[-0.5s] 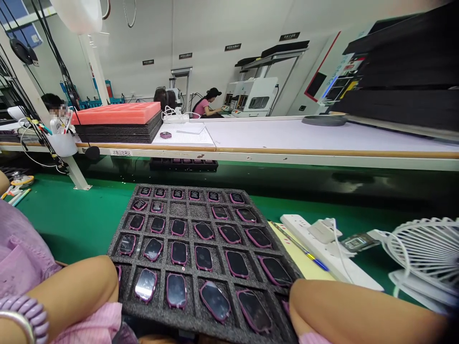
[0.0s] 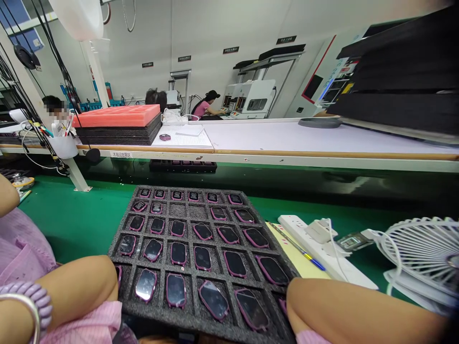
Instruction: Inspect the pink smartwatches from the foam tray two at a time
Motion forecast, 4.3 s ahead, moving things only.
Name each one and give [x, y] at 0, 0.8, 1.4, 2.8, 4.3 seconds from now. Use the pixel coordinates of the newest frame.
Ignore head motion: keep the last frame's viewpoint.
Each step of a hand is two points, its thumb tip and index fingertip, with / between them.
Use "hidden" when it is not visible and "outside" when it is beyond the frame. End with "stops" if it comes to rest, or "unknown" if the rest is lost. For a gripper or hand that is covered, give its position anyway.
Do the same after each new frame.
pink smartwatch: hidden [171, 187] [179, 192] [182, 151] [182, 196]
pink smartwatch: hidden [198, 188] [197, 191] [201, 151] [198, 197]

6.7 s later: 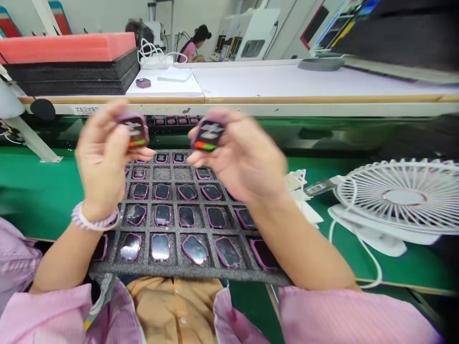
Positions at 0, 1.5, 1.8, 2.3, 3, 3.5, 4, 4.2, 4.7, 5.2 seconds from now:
pink smartwatch: [209, 135] hidden [180, 174] hidden hidden hidden hidden hidden hidden hidden
pink smartwatch: [204, 173] [210, 170] [168, 127] [152, 169] [153, 172] stops
pink smartwatch: hidden [222, 166] [212, 147] [163, 177] [168, 176] [170, 175] stops
right hand: [215, 124]/[203, 122] [220, 175]/[225, 171] [202, 149]/[202, 146] [164, 181]/[157, 168] [174, 177]/[160, 166] [175, 178]/[163, 165] [175, 178]/[162, 166] [176, 179]/[163, 166] stops

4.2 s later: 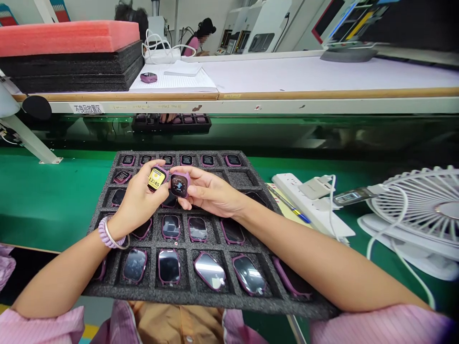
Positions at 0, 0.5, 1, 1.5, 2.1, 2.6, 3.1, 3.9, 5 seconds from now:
pink smartwatch: [156, 178] [157, 177] [158, 178] [156, 178] [157, 178] [161, 176] [165, 179] [167, 180] [171, 183]
pink smartwatch: [179, 184] [181, 185] [182, 183] [183, 182] [182, 185] [188, 176] [189, 177] [189, 178] [190, 180]
left hand: [166, 184]/[166, 164] [166, 184]/[166, 164] [168, 183]/[167, 165] [168, 184]/[167, 165] [169, 184]/[167, 166] [162, 174]/[161, 161] [169, 184]/[165, 169] [174, 185]/[168, 171] [171, 186]/[172, 173]
right hand: [188, 190]/[171, 172] [189, 191]/[172, 172] [191, 190]/[174, 170] [191, 189]/[174, 170] [190, 190]/[173, 172] [188, 179]/[180, 165] [189, 186]/[181, 165] [189, 188]/[181, 167] [183, 186]/[180, 171]

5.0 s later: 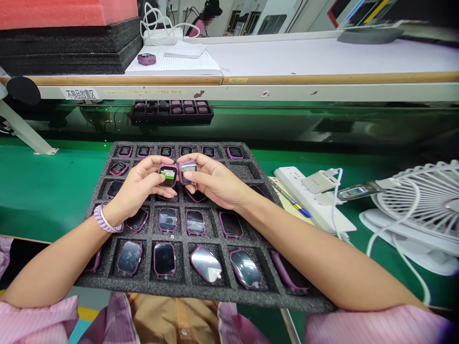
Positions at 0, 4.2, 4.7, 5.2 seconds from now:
pink smartwatch: [168, 175] hidden hidden [164, 165]
pink smartwatch: [188, 172] hidden hidden [235, 148]

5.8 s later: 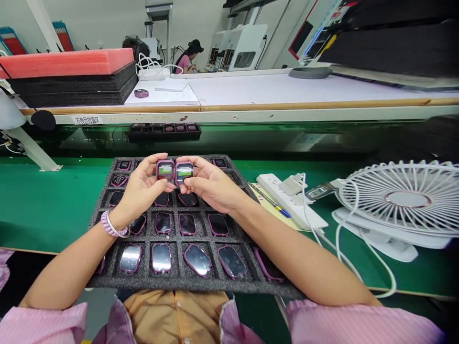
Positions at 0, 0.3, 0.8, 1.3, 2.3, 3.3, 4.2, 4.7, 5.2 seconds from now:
pink smartwatch: [166, 170] [169, 173] [165, 171] [157, 130] [135, 12] [164, 160] [165, 170] [157, 163] [148, 154]
pink smartwatch: [184, 172] [186, 174] [183, 172] [190, 126] [199, 5] [187, 160] [186, 170] [208, 163] [234, 154]
left hand: [172, 183]/[166, 156] [172, 178]/[170, 158] [166, 174]/[166, 155] [153, 142]/[157, 105] [163, 50]/outside [171, 176]/[167, 146] [169, 176]/[169, 155] unknown
right hand: [182, 185]/[177, 163] [178, 179]/[178, 164] [179, 181]/[176, 161] [192, 105]/[181, 108] [193, 38]/outside [188, 177]/[180, 146] [184, 180]/[179, 156] unknown

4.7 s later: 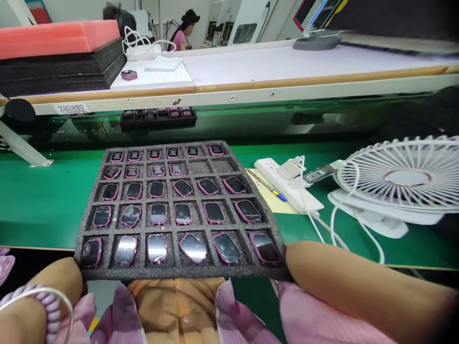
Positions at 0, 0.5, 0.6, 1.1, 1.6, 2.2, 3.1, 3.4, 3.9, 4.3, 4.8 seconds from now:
pink smartwatch: [146, 153] [133, 144] [155, 156] [154, 160] [156, 164] stops
pink smartwatch: [199, 150] [227, 139] [182, 154] [177, 159] [177, 162] [178, 166] [175, 163] [175, 166] [174, 161] [178, 166] [177, 165]

